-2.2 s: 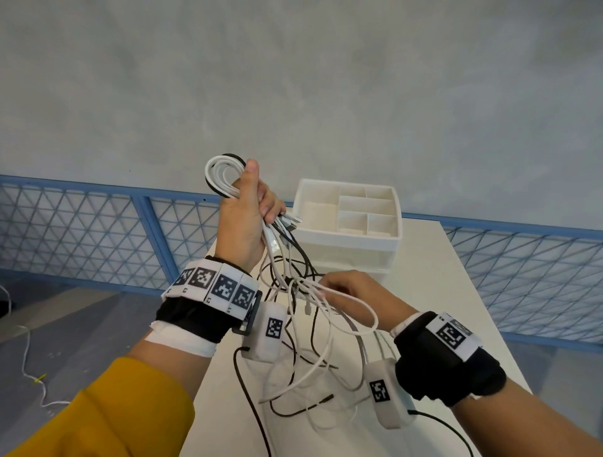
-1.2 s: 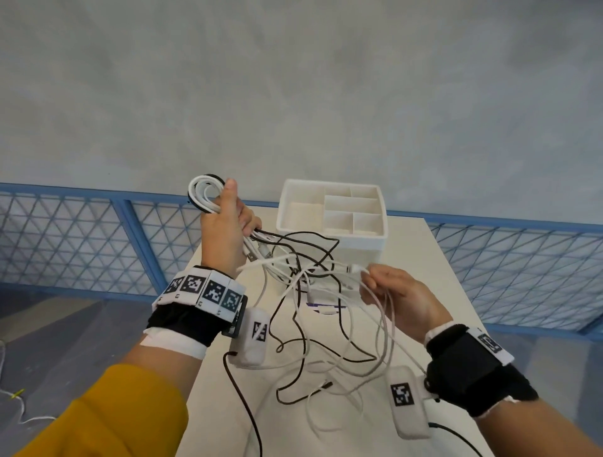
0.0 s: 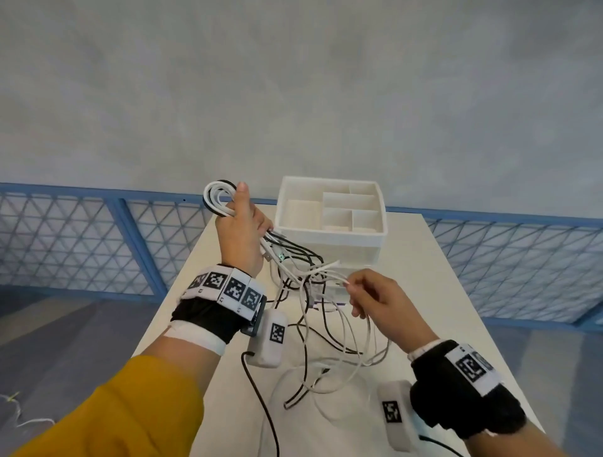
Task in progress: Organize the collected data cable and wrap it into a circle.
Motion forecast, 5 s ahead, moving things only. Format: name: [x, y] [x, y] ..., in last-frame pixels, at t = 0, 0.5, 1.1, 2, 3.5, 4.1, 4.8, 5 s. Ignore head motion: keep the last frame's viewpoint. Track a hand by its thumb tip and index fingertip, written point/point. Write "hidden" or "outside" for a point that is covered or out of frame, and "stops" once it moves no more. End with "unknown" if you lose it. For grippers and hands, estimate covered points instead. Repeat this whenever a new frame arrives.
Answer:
bundle of white and black data cables: [273, 247] [273, 243] [258, 224] [270, 233] [250, 223] [259, 223] [222, 245] [221, 247]
left hand: [244, 184]/[248, 213] [239, 184]/[248, 212] [218, 155]/[227, 189] [241, 164]/[246, 201] [226, 153]/[228, 190] [238, 147]/[244, 188] [192, 173]/[198, 210] [186, 177]/[193, 212]
right hand: [349, 287]/[345, 290] [323, 279]/[305, 277] [326, 328]/[321, 324] [309, 284]/[310, 288] [353, 248]/[358, 272] [292, 271]/[291, 259] [408, 204]/[407, 212] [412, 238]/[424, 234]

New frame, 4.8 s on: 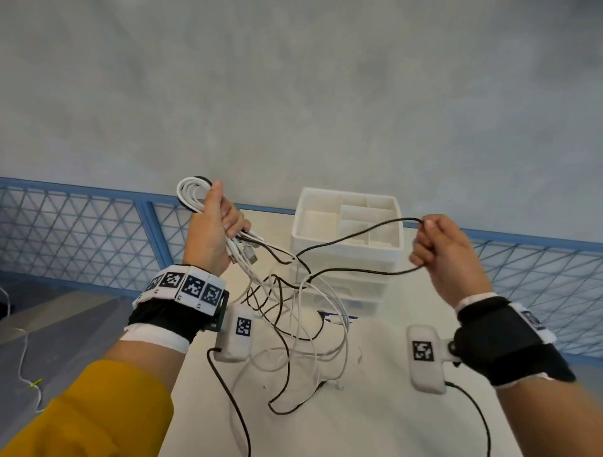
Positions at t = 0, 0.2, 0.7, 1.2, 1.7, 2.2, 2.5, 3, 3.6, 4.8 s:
bundle of white and black data cables: [242, 250] [241, 251] [244, 251] [257, 253] [253, 258] [227, 255] [248, 261] [260, 259] [252, 250] [248, 248]
left hand: [218, 181]/[222, 216] [213, 185]/[217, 217] [214, 186]/[219, 217] [232, 185]/[234, 216] [228, 189]/[231, 221] [192, 190]/[197, 224] [221, 195]/[224, 228] [232, 193]/[236, 226] [220, 185]/[225, 219] [214, 181]/[219, 216]
right hand: [425, 220]/[423, 228] [427, 254]/[440, 251] [455, 248]/[435, 281] [388, 294]/[384, 268] [297, 311]/[287, 323] [440, 333]/[435, 336] [405, 326]/[412, 314] [318, 285]/[322, 289] [406, 345]/[406, 345] [386, 330]/[382, 313]

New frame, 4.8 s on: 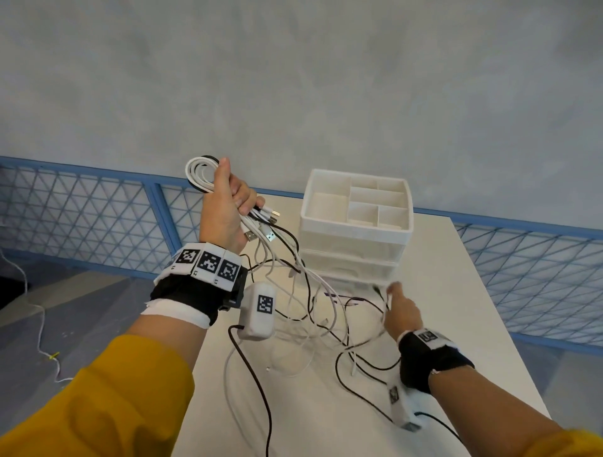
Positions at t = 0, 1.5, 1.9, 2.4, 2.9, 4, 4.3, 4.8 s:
bundle of white and black data cables: [258, 226] [273, 225] [259, 210] [284, 216] [265, 201] [285, 200] [278, 193] [277, 194]
left hand: [226, 157]/[231, 192] [248, 159]/[251, 190] [227, 139]/[234, 175] [267, 138]/[267, 180] [232, 121]/[238, 162] [254, 121]/[261, 162] [241, 113]/[251, 154] [245, 121]/[252, 161]
right hand: [393, 310]/[389, 294] [351, 276]/[356, 242] [318, 253]/[320, 253] [293, 257]/[288, 222] [309, 262]/[312, 248] [300, 269]/[308, 258] [317, 277]/[319, 271] [302, 259]/[307, 250]

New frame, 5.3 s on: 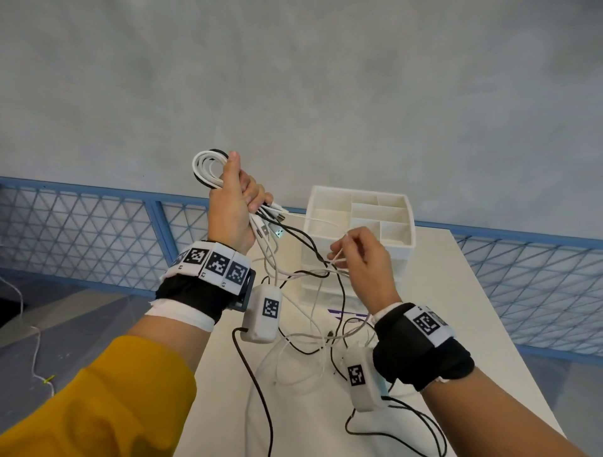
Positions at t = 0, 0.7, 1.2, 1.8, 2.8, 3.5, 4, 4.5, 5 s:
bundle of white and black data cables: [266, 224] [272, 231] [258, 240] [257, 237] [281, 234] [308, 227] [257, 210] [269, 250] [321, 254]
left hand: [234, 152]/[241, 188] [246, 163]/[250, 198] [232, 178]/[235, 208] [230, 179]/[233, 207] [259, 171]/[263, 201] [293, 157]/[291, 192] [231, 137]/[234, 171] [289, 205]/[266, 224] [347, 262]/[329, 259]
right hand: [344, 237]/[338, 245] [296, 295]/[294, 281] [369, 259]/[369, 260] [436, 271]/[441, 286] [337, 318]/[343, 326] [332, 253]/[347, 214] [298, 284]/[305, 297] [345, 231]/[357, 250] [317, 214]/[329, 234]

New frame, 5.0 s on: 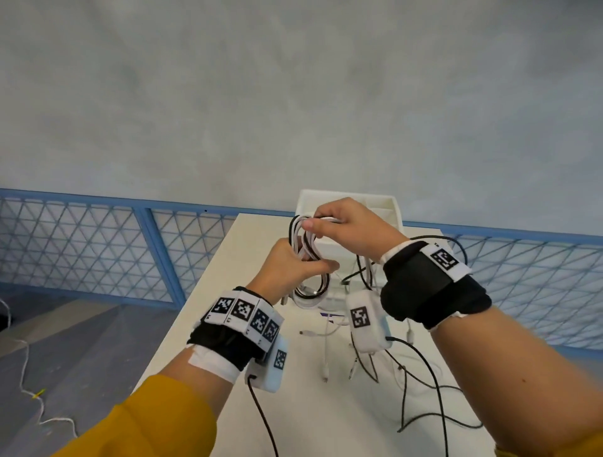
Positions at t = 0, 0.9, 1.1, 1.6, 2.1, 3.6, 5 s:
bundle of white and black data cables: [307, 259] [259, 229] [258, 238] [264, 239] [259, 240] [257, 242] [274, 226]
left hand: [334, 266]/[315, 264] [266, 202]/[261, 215] [264, 211]/[256, 226] [275, 215]/[266, 231] [269, 214]/[260, 229] [277, 216]/[257, 239] [283, 207]/[287, 225]
right hand: [301, 219]/[314, 239] [364, 284]/[355, 294] [388, 299]/[379, 311] [393, 337]/[387, 339] [350, 312]/[352, 321] [285, 270]/[286, 264] [374, 271]/[364, 282]

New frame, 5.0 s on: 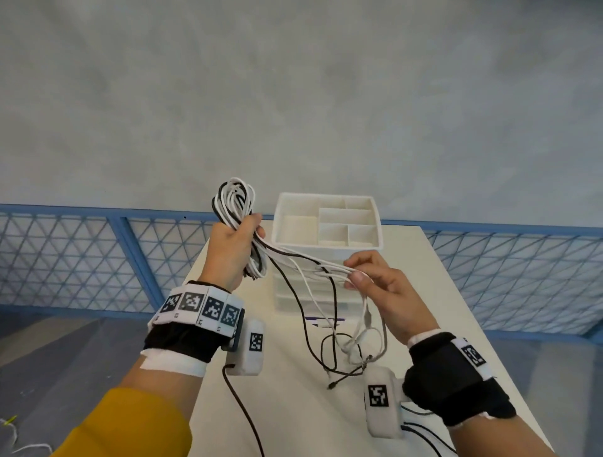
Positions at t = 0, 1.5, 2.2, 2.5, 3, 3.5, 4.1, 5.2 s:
bundle of white and black data cables: [247, 234] [221, 245] [253, 231] [206, 238] [270, 289] [245, 285] [242, 288] [251, 283]
left hand: [257, 213]/[261, 231] [227, 223]/[227, 243] [263, 210]/[267, 234] [221, 214]/[207, 238] [299, 295]/[290, 293] [272, 272]/[266, 280] [269, 276]/[261, 288] [276, 275]/[269, 285]
right hand: [350, 274]/[341, 286] [374, 263]/[386, 264] [254, 304]/[271, 244] [297, 311]/[300, 318] [286, 268]/[286, 272] [335, 253]/[332, 255] [334, 261]/[340, 276] [375, 306]/[380, 318]

